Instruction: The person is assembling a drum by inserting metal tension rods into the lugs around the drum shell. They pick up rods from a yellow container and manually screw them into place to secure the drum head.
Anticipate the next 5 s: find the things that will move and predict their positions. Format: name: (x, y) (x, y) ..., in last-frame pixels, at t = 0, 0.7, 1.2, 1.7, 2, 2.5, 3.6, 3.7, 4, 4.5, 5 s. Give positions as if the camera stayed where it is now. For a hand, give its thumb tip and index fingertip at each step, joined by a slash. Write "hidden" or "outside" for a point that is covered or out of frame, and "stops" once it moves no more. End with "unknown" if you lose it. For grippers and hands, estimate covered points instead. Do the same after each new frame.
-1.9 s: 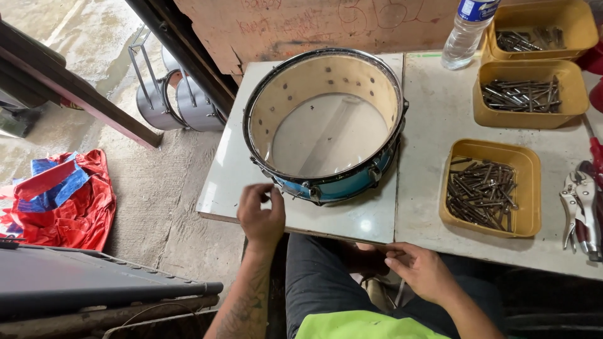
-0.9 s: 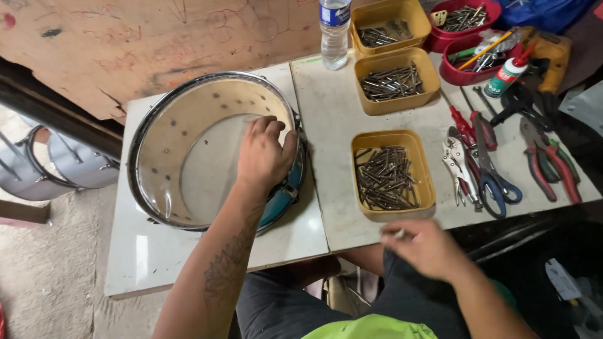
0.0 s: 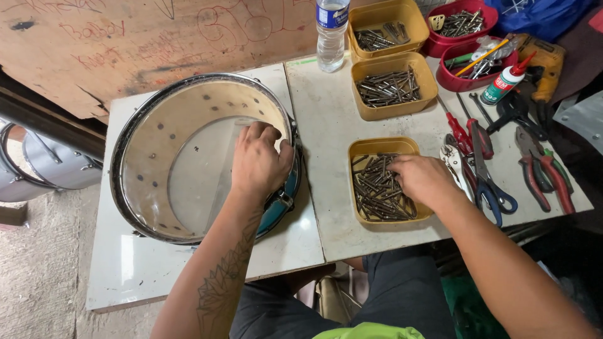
right hand: (398, 179)/(390, 171) (408, 179)/(401, 173) (363, 181)/(347, 178) (410, 177)/(396, 167) (364, 195)/(360, 182) (391, 186)/(386, 181) (384, 199)/(383, 185) stops

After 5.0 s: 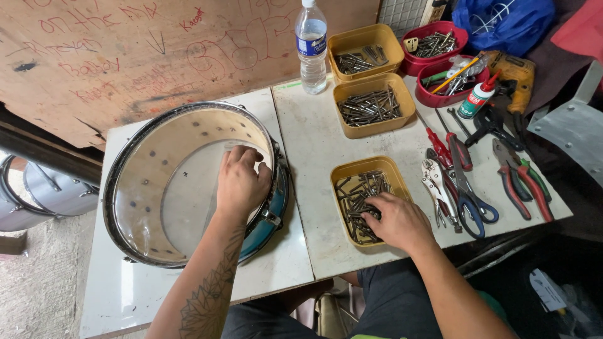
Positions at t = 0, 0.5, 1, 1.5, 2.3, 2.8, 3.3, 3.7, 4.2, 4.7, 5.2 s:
cream plug adapter: (411, 44) (411, 44) (411, 44) (411, 44) (411, 44) (411, 44) (411, 44) (419, 40) (410, 27) (394, 36) outside
right hand: (366, 215)/(366, 203) (367, 215)/(366, 203) (367, 215)/(367, 202) (366, 215)/(366, 203) (413, 66)/(412, 57) (412, 44)/(405, 43) (430, 42)/(429, 34) (420, 49)/(418, 36) (414, 27)/(416, 20) (398, 37)/(399, 30) outside

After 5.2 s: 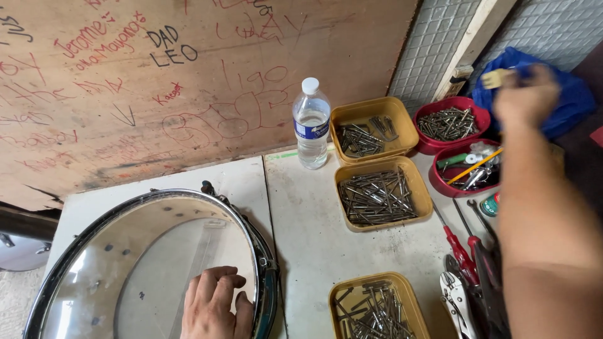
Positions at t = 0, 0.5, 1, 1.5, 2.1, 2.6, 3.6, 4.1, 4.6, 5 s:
yellow plastic container of tension rods: (377, 312) (377, 312) (377, 312) (377, 312) (377, 312) (377, 312) (377, 312) (377, 312) (377, 312) (387, 323)
red oval container of tension rods: (451, 122) (451, 122) (451, 122) (451, 122) (453, 118) (450, 118) (448, 114) (465, 107) (486, 272) outside
left hand: (238, 298)/(242, 287) (239, 296)/(242, 287) (239, 297)/(243, 288) (241, 292)/(244, 286) (242, 292)/(245, 284) (242, 293)/(244, 283) (241, 291)/(243, 286) (241, 289)/(245, 280) (244, 287)/(244, 277) outside
right hand: (511, 72)/(525, 66) (464, 128)/(471, 118) (430, 141)/(429, 137) (432, 144)/(439, 146) (431, 134)/(441, 129) (428, 137)/(439, 126) (443, 121)/(451, 116) (451, 126)/(461, 123) outside/(503, 329) outside

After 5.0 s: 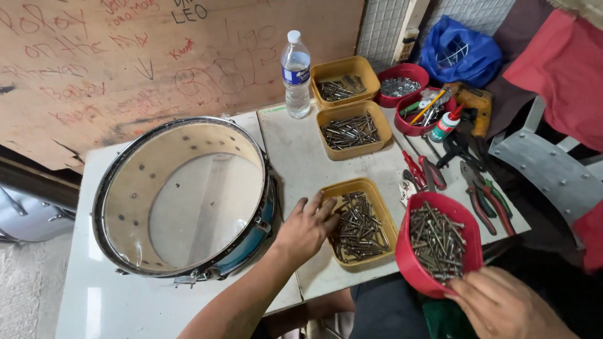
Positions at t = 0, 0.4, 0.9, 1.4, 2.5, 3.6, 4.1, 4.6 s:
yellow plastic container of tension rods: (359, 223) (352, 197) (355, 124) stops
red oval container of tension rods: (438, 243) (432, 282) (384, 245) (369, 210) (360, 206) stops
left hand: (324, 232)/(338, 215) (329, 223)/(336, 214) (365, 149)/(363, 149) (373, 140)/(368, 136) (241, 156)/(233, 147) (269, 173)/(268, 156) stops
right hand: (452, 297)/(450, 284) outside/(437, 331) (385, 289)/(380, 285) (355, 248)/(351, 246) (356, 255)/(353, 246) (373, 195)/(369, 190) (355, 213)/(349, 206) (357, 210)/(353, 191)

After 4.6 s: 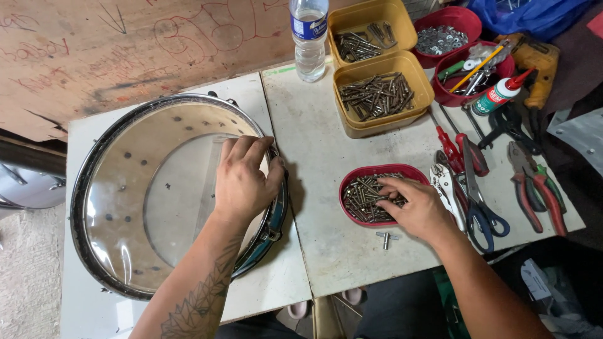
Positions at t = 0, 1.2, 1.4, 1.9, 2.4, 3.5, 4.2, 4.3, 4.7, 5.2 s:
small bunch of metal tension rods: hidden hidden hidden (378, 186) (373, 195) (262, 231) (282, 231) (283, 233) (268, 238) (257, 239)
left hand: (276, 159)/(272, 142) (275, 160)/(270, 142) (275, 161)/(270, 142) (275, 159)/(268, 139) (274, 152)/(268, 137) (157, 222)/(152, 206) (142, 320)/(132, 315) (162, 324)/(156, 322) (206, 314)/(192, 309) (257, 239)/(255, 232)
right hand: (382, 205)/(378, 182) (368, 198)/(371, 195) (358, 191)/(356, 191) (386, 189)/(377, 181) (381, 200)/(369, 179) (263, 241)/(261, 221) (285, 236)/(278, 229) (285, 240)/(279, 235) (270, 241)/(270, 229) (271, 239)/(265, 235)

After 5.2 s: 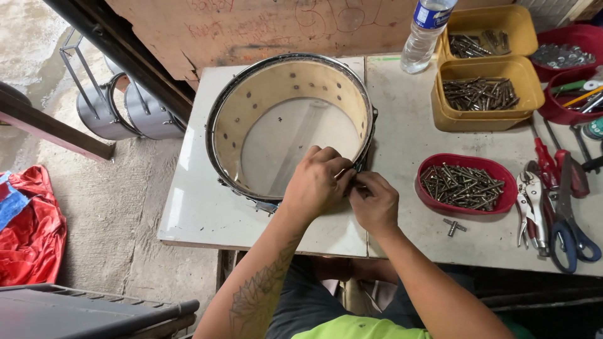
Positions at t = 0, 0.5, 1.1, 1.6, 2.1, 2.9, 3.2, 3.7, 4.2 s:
small bunch of metal tension rods: (347, 176) (351, 176) (352, 169) (350, 165) (350, 164) (346, 166) hidden hidden hidden
left hand: (351, 172)/(350, 166) (351, 172)/(349, 169) (351, 173)/(346, 171) (345, 164)/(349, 171) (341, 167)/(352, 169) (340, 169)/(354, 167) (339, 161)/(353, 167) (344, 165)/(353, 168) (345, 172)/(350, 174)
right hand: (354, 184)/(352, 178) (353, 182)/(352, 177) (355, 181)/(358, 170) (351, 169)/(355, 164) (358, 158)/(358, 159) (437, 176)/(440, 173) (398, 188)/(398, 184) (284, 218)/(296, 232) (279, 201)/(288, 212)

